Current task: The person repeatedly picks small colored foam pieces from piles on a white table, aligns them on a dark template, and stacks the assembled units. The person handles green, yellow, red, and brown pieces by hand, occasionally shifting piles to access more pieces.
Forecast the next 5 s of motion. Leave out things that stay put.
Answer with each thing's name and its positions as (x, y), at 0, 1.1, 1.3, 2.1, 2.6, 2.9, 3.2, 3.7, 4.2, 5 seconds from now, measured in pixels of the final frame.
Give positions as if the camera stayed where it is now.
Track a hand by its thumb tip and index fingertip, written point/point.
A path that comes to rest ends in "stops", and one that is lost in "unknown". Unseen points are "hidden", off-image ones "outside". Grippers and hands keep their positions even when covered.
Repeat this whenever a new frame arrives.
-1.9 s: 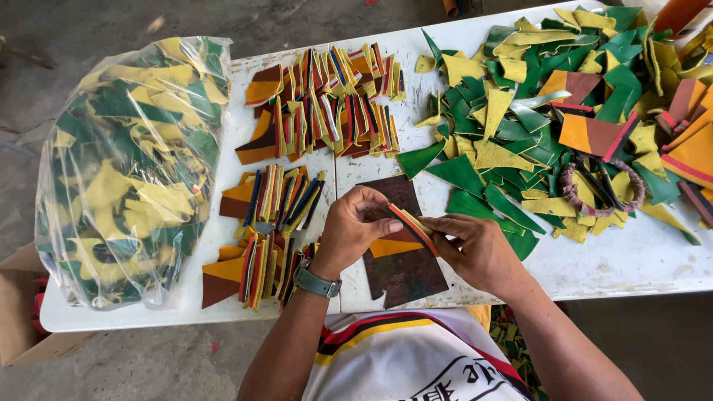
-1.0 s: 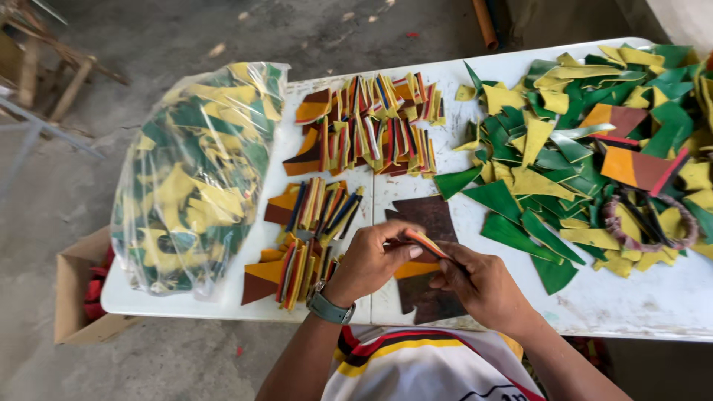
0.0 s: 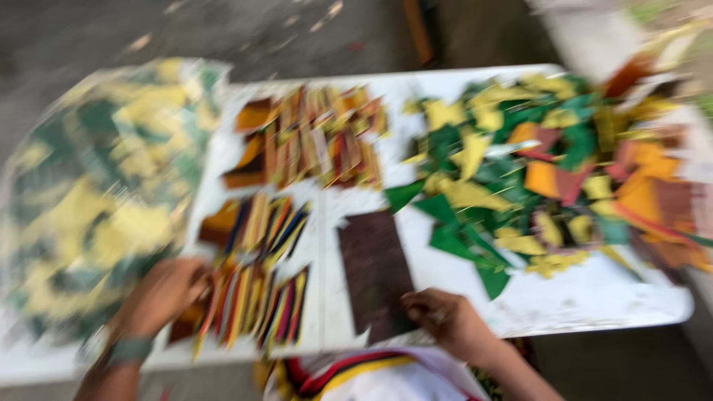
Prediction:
orange-brown piece with red stripe: (554, 180) (556, 181) (483, 213) (373, 270) (363, 271) stops
green triangular foam piece: (402, 195) (402, 195) (402, 195) (402, 195) (402, 195) (402, 195) (402, 195) (402, 195) (402, 195) (414, 165)
left hand: (203, 283)/(205, 278) (365, 326)/(364, 282) (368, 298)/(350, 247) (364, 310)/(355, 241) (357, 312)/(342, 241) (356, 304)/(347, 241) (359, 310)/(345, 241) (359, 301)/(346, 236) (351, 293)/(330, 228) (334, 271)/(324, 244)
right hand: (414, 314)/(407, 301) (553, 177)/(564, 167) (510, 212)/(499, 204) (409, 318)/(410, 260) (415, 326)/(418, 265) (431, 338)/(427, 299) (429, 336)/(426, 303) (427, 332)/(424, 300) (434, 327)/(431, 300) (425, 164)/(432, 163)

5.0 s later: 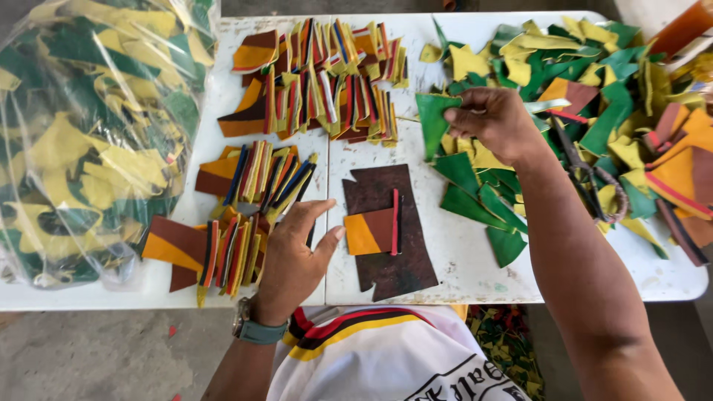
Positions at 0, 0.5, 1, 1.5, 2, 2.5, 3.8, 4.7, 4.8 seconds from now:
orange-brown piece with red stripe: (372, 232) (372, 232) (388, 230) (386, 231) (384, 231) (386, 240) (384, 234) stops
green triangular foam piece: (433, 118) (422, 155) (583, 175) (587, 165) stops
long tapered green foam piece: (466, 206) (466, 206) (466, 206) (459, 206) (455, 181) (448, 197) (408, 218) stops
left hand: (341, 230)/(332, 201) (411, 202)/(412, 188) (384, 226)/(380, 208) (378, 241)/(376, 223) (376, 246)/(382, 225) (425, 189)/(419, 183) (380, 243)/(392, 233) stops
right hand: (446, 118)/(453, 118) (446, 153)/(442, 141) (607, 165)/(599, 151) (472, 212)/(449, 192) (465, 180)/(477, 175) (460, 219)/(469, 200) (415, 256)/(413, 238) (429, 245)/(432, 223) (444, 235)/(449, 215)

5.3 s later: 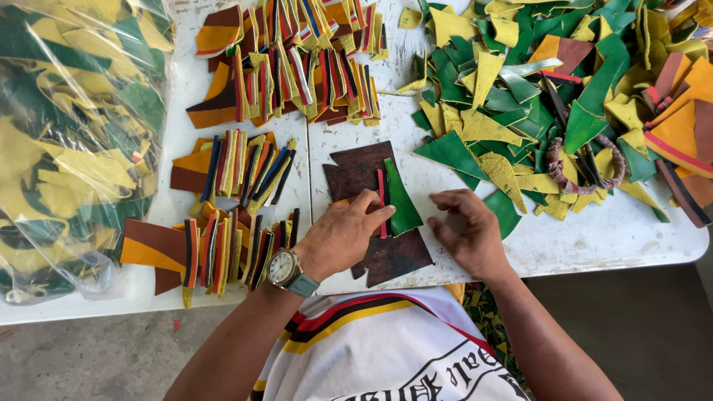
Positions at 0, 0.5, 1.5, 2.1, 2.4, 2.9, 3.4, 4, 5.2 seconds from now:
long tapered green foam piece: (400, 200) (397, 195) (504, 186) (498, 191) stops
bunch of yellow and green foam scraps: hidden hidden (529, 85) (491, 84) (494, 73) (501, 26) (502, 68) hidden hidden
small green foam scrap: hidden hidden hidden hidden hidden hidden (475, 105) (477, 88) hidden
large bunch of green and yellow foam scraps: hidden hidden hidden hidden hidden hidden hidden (523, 138) (591, 38)
right hand: (431, 224)/(432, 200) (406, 237)/(400, 223) (494, 201)/(493, 183) (472, 113)/(496, 88) (492, 110)/(501, 82) (528, 59)/(528, 20) (618, 148)/(614, 132) (490, 107)/(499, 91) (606, 43)/(607, 16)

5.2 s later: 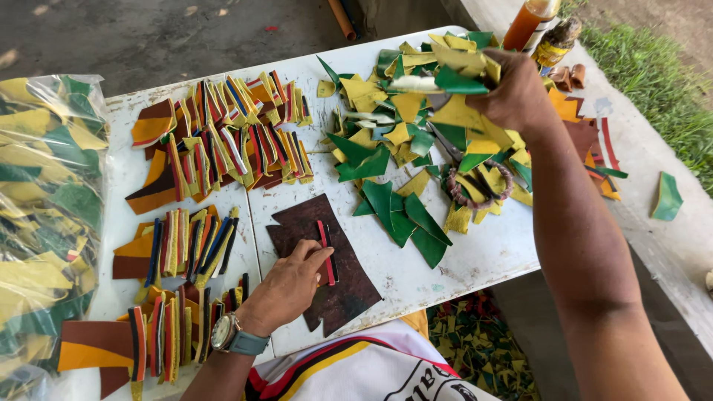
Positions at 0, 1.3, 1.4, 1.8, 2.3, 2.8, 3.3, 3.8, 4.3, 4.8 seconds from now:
broad green foam piece: hidden (400, 165) (401, 132) (399, 147) (462, 110) (390, 189) (348, 250) stops
large bunch of green and yellow foam scraps: (462, 89) (405, 101) hidden hidden hidden hidden hidden hidden hidden hidden
right hand: (471, 92)/(467, 73) (391, 160)/(380, 143) (411, 134)/(406, 125) (421, 149)/(421, 125) (476, 133)/(479, 122) (417, 201)/(411, 183) (368, 259)/(368, 245) stops

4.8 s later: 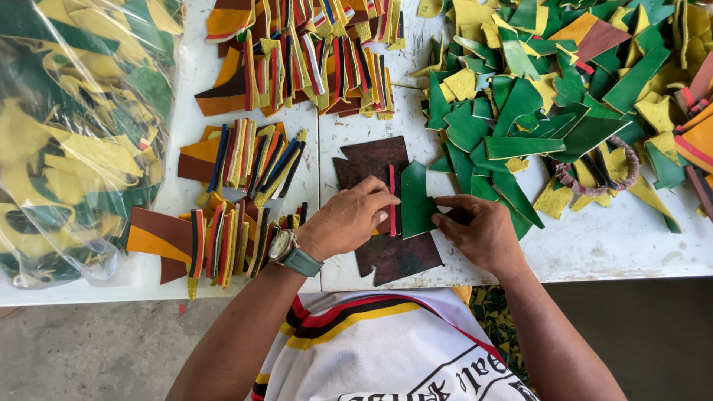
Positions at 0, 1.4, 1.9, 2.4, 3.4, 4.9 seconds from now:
orange-brown piece with red stripe: (385, 211) (381, 218) (383, 215) (381, 214) (397, 199) (315, 234)
broad green foam piece: (417, 200) (418, 208) (416, 187) (412, 203) (409, 174) (331, 224)
left hand: (386, 218)/(395, 202) (379, 215)/(396, 211) (382, 236)/(395, 206) (384, 228)/(396, 198) (383, 182)/(372, 169) (314, 216)/(300, 211)
right hand: (436, 219)/(439, 204) (430, 225)/(412, 183) (423, 205)/(410, 196) (406, 263)/(414, 197) (422, 200)/(414, 175) (350, 340)/(322, 272)

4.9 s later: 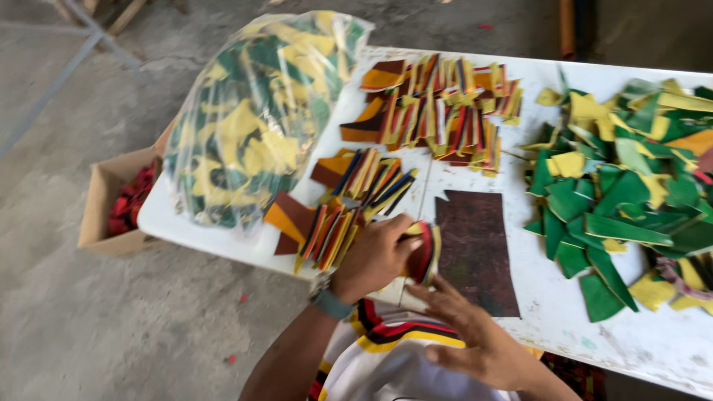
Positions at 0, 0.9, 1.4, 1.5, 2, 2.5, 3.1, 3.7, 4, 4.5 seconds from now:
orange-brown piece with red stripe: (417, 254) (304, 222) (280, 233) (292, 228) (317, 189) (345, 163) (314, 159) (273, 165) (269, 169) (283, 173)
broad green foam piece: (432, 250) (319, 214) (294, 218) (307, 224) (342, 183) (369, 159) (332, 162) (290, 159) (287, 167) (301, 172)
left hand: (420, 239)/(409, 232) (304, 204)/(305, 191) (287, 202)/(287, 190) (293, 192)/(292, 180) (316, 172)/(315, 160) (343, 143)/(348, 126) (321, 138)/(326, 119) (273, 144)/(280, 121) (267, 152)/(271, 128) (281, 158)/(286, 132)
right hand: (427, 354)/(412, 289) (355, 308)/(338, 255) (349, 304)/(355, 239) (366, 284)/(375, 222) (420, 297)/(432, 249) (441, 297)/(458, 256) (437, 230)/(431, 200) (331, 193)/(328, 161) (330, 197)/(330, 165) (354, 203)/(351, 172)

